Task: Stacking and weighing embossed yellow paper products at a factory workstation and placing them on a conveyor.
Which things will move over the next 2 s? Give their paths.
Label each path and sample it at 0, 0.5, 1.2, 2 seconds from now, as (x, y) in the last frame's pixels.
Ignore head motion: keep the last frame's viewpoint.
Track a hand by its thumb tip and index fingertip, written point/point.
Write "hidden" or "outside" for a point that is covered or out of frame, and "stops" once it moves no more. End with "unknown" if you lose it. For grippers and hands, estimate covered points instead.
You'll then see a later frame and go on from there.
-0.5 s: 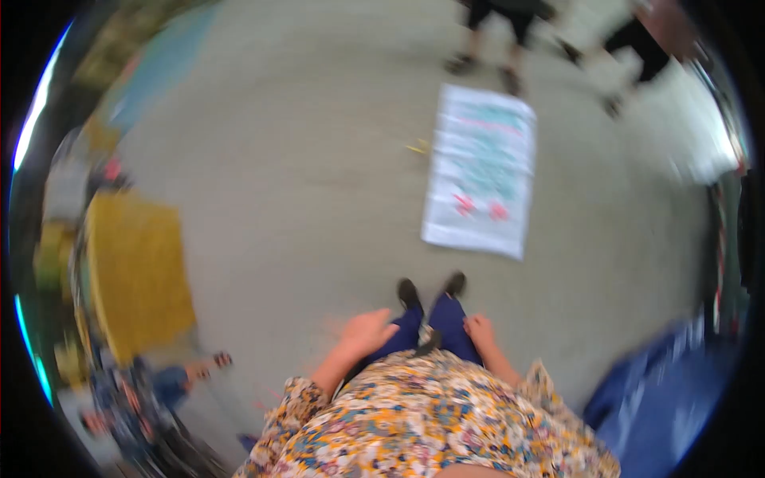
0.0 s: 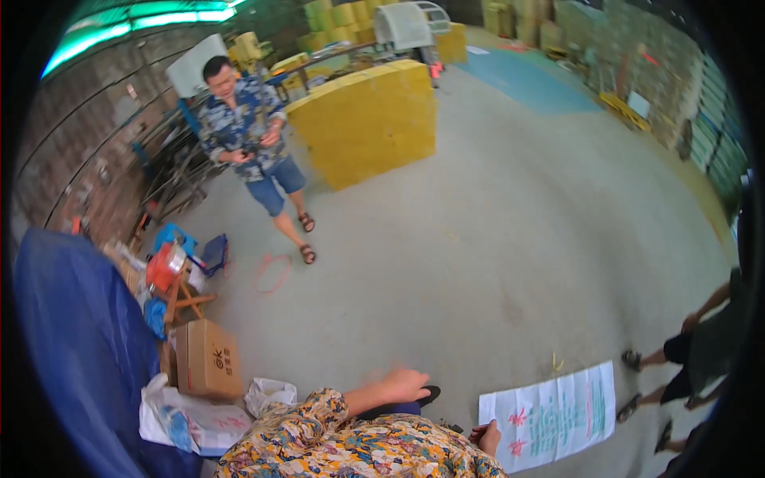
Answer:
left hand: (427, 392)/(421, 383) (431, 408)/(424, 400) (352, 364)/(357, 356) (330, 437)/(338, 424)
right hand: (495, 419)/(474, 431) (501, 405)/(486, 412) (397, 409)/(392, 399) (362, 477)/(361, 469)

